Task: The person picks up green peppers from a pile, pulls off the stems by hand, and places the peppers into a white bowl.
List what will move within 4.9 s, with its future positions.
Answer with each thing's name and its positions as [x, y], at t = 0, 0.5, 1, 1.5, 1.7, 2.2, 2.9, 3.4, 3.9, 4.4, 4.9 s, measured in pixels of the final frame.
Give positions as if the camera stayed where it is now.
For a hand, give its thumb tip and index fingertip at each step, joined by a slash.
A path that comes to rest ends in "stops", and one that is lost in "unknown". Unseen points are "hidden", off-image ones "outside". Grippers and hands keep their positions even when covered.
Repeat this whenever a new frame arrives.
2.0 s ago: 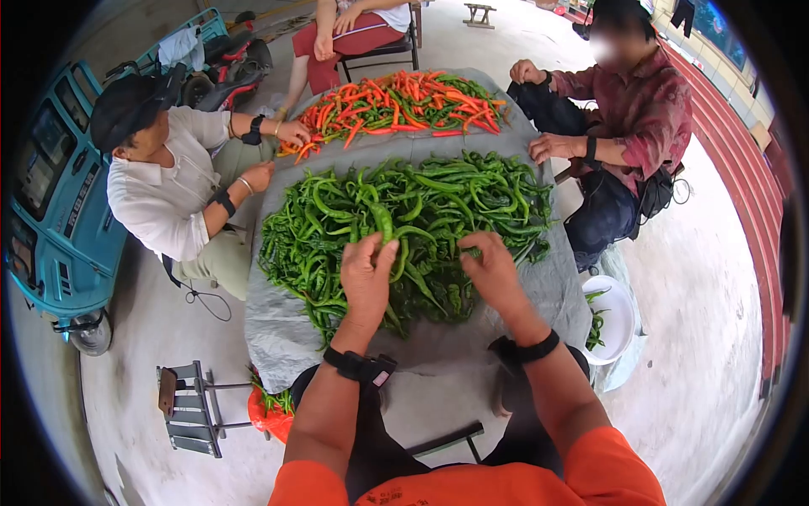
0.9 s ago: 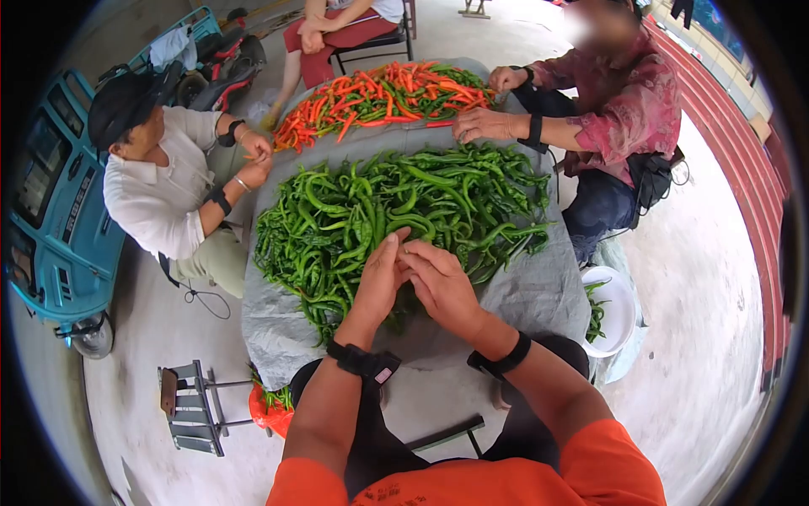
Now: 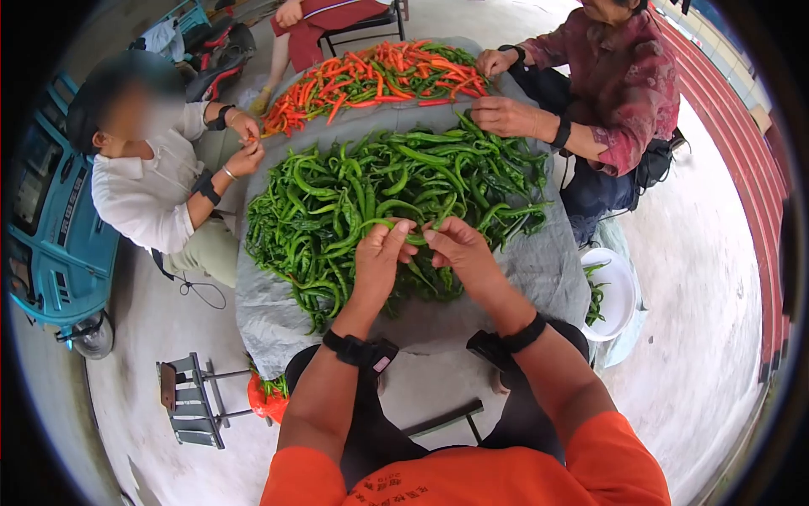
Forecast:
long curved green pepper: [407, 235] [423, 234] [379, 208] hidden hidden hidden hidden hidden hidden hidden hidden
slender green pepper: hidden hidden hidden hidden [444, 221] [439, 227] [367, 216] hidden hidden hidden hidden
bright green pepper: hidden hidden hidden hidden hidden hidden hidden [369, 203] [384, 210] [365, 196] hidden
left hand: [404, 225]/[410, 225] [410, 234]/[428, 244] [384, 226]/[375, 224] [390, 231]/[380, 205] [410, 237]/[404, 201] [418, 241]/[413, 229] [370, 227]/[364, 210] [394, 230]/[395, 219] [387, 216]/[401, 219] [370, 222]/[364, 205] [379, 230]/[375, 200]
right hand: [432, 232]/[428, 231] [435, 234]/[434, 214] [476, 229]/[483, 213] [464, 219]/[469, 205] [444, 236]/[446, 214] [444, 229]/[437, 222] [457, 209]/[458, 187] [450, 207]/[446, 197] [416, 253]/[410, 244] [493, 225]/[497, 211] [452, 222]/[460, 216]

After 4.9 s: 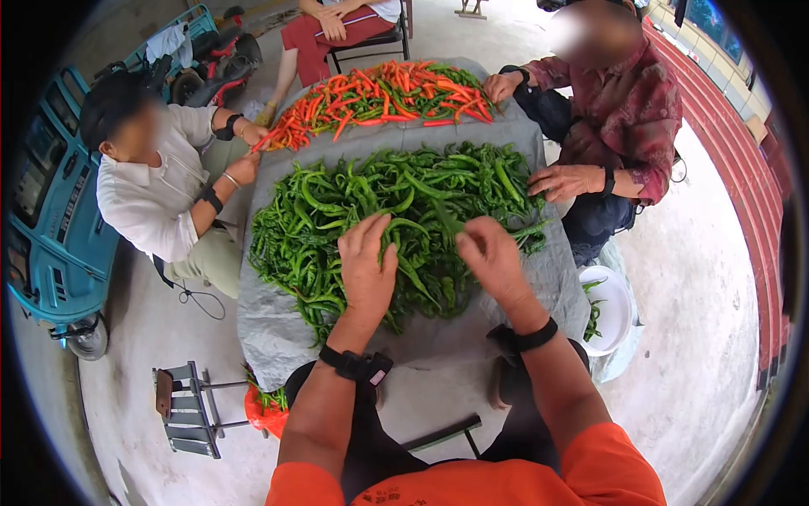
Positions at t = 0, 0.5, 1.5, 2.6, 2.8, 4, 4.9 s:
straight dark green pepper: [447, 220] [435, 248] [366, 210] hidden hidden hidden hidden
left hand: [388, 247]/[386, 218] [423, 258]/[417, 241] [388, 246]/[382, 220] [360, 246]/[341, 226] [360, 247]/[347, 225] [424, 258]/[410, 253] [401, 253]/[402, 223]
right hand: [459, 242]/[466, 236] [458, 243]/[457, 249] [505, 239]/[500, 225] [449, 234]/[454, 217] [463, 215]/[461, 210] [483, 253]/[486, 238] [456, 252]/[452, 241]

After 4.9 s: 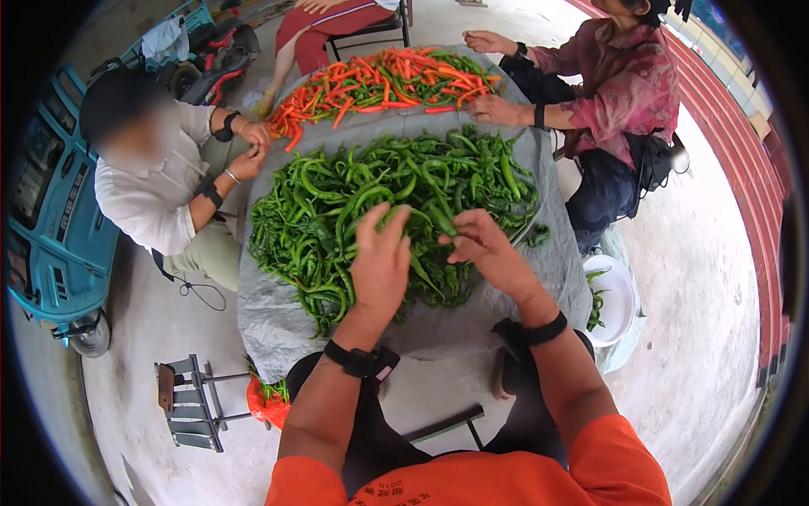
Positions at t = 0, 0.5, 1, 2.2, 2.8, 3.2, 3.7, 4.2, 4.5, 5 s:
dark green pepper: [441, 220] [411, 231] [341, 218] hidden hidden hidden hidden hidden hidden hidden
short green pepper: hidden hidden hidden hidden hidden [449, 230] [410, 215] hidden hidden hidden
curved light green pepper: hidden hidden hidden hidden hidden hidden hidden hidden [450, 228] [410, 201]
left hand: [403, 240]/[403, 210] [410, 245]/[401, 229] [350, 228]/[337, 213] [396, 219]/[385, 208] [451, 235]/[453, 231] [454, 228]/[457, 218] [423, 221]/[414, 210] [432, 229]/[432, 217] [433, 226]/[441, 231] [414, 219]/[425, 228]
right hand: [459, 240]/[455, 228] [467, 221]/[472, 198] [466, 216]/[467, 191] [498, 254]/[507, 238] [527, 210]/[529, 203] [472, 233]/[462, 237] [488, 251]/[493, 231] [480, 231]/[482, 222] [443, 268]/[440, 258] [503, 222]/[508, 203]

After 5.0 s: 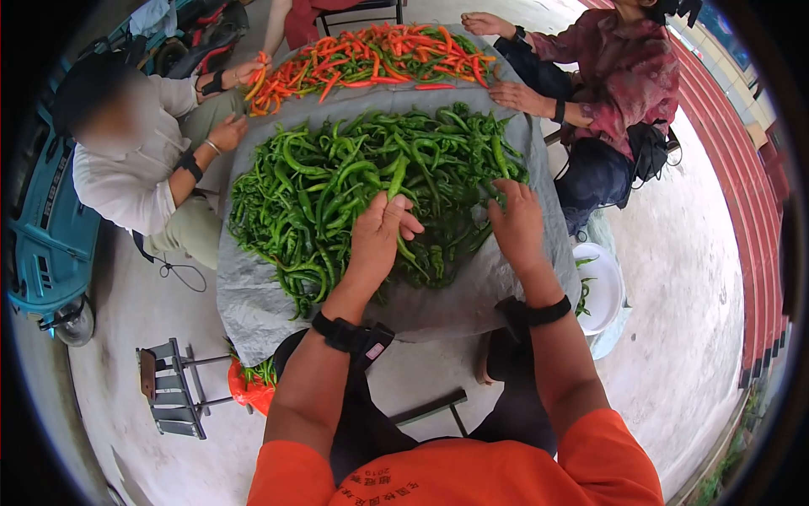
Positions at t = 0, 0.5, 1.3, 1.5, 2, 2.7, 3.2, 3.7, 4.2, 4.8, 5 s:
curved light green pepper: [397, 177] [342, 163] hidden hidden hidden hidden hidden hidden hidden hidden hidden
tapered light green pepper: hidden hidden [462, 156] [404, 190] [402, 205] [437, 212] [450, 214] [535, 196] hidden hidden hidden
left hand: [401, 195]/[411, 206] [346, 190]/[332, 164] [403, 204]/[401, 192] [408, 201]/[410, 201] [412, 209]/[412, 217] [434, 229]/[438, 239] [438, 228]/[442, 236] [445, 239]/[450, 230] [451, 235]/[457, 215] [456, 237]/[464, 204] [455, 238]/[463, 207]
right hand: [493, 203]/[499, 184] [501, 199]/[505, 175] [463, 192]/[472, 182] [427, 228]/[433, 214] [448, 206]/[453, 190] [450, 205]/[445, 200] [453, 218]/[448, 209] [554, 191]/[555, 182] [612, 253]/[622, 236] [521, 218]/[521, 197] [517, 210]/[513, 190]

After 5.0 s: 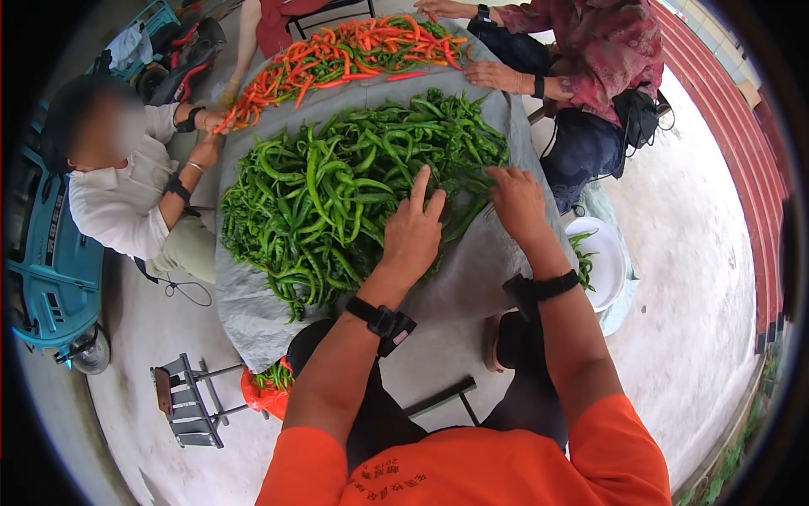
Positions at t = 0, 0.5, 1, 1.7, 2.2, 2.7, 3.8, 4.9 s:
small green pepper: hidden hidden hidden [422, 184] [387, 177] hidden hidden hidden
left hand: [435, 227]/[439, 194] [425, 221]/[417, 207] [432, 214]/[427, 209] [422, 198]/[433, 204] [396, 196]/[382, 172] [395, 210]/[395, 190] [398, 190]/[420, 189] [390, 192]/[400, 193]
right hand: [498, 191]/[492, 170] [487, 188]/[481, 172] [479, 194]/[474, 185] [453, 221]/[447, 212] [475, 201]/[472, 183] [484, 182]/[473, 161] [425, 231]/[417, 219] [418, 237]/[427, 225]

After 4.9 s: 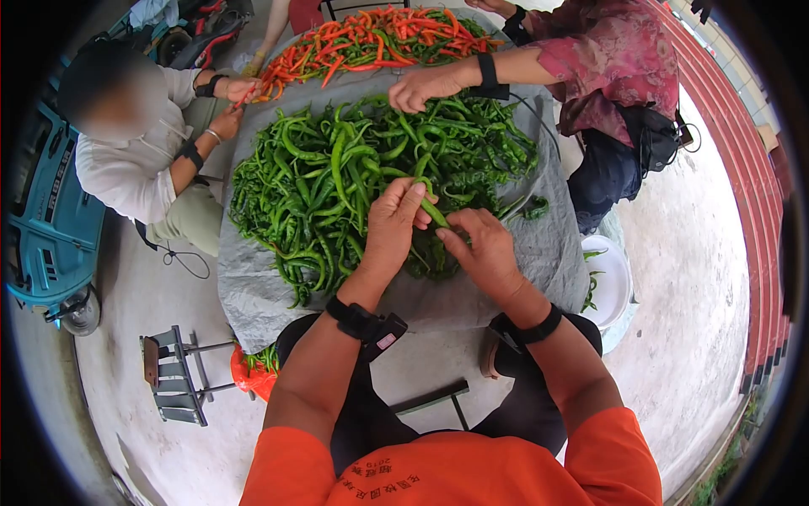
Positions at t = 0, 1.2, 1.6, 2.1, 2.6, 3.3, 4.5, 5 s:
pointed light green pepper: [432, 211] [443, 200] [439, 191] [446, 196] [451, 213] hidden hidden hidden
handful of green peppers: hidden hidden hidden hidden hidden hidden [383, 168] [378, 151]
left hand: [420, 184]/[429, 187] [432, 199]/[435, 191] [430, 203]/[427, 188] [431, 209]/[431, 198] [434, 219]/[438, 210] [439, 217]/[438, 186] [423, 202]/[409, 160] [381, 180]/[355, 146]
right hand: [442, 235]/[453, 224] [505, 186]/[505, 168] [511, 210]/[513, 196] [503, 216]/[502, 206] [524, 177]/[527, 164] [485, 219]/[488, 190] [468, 211]/[468, 182] [462, 209]/[462, 179]

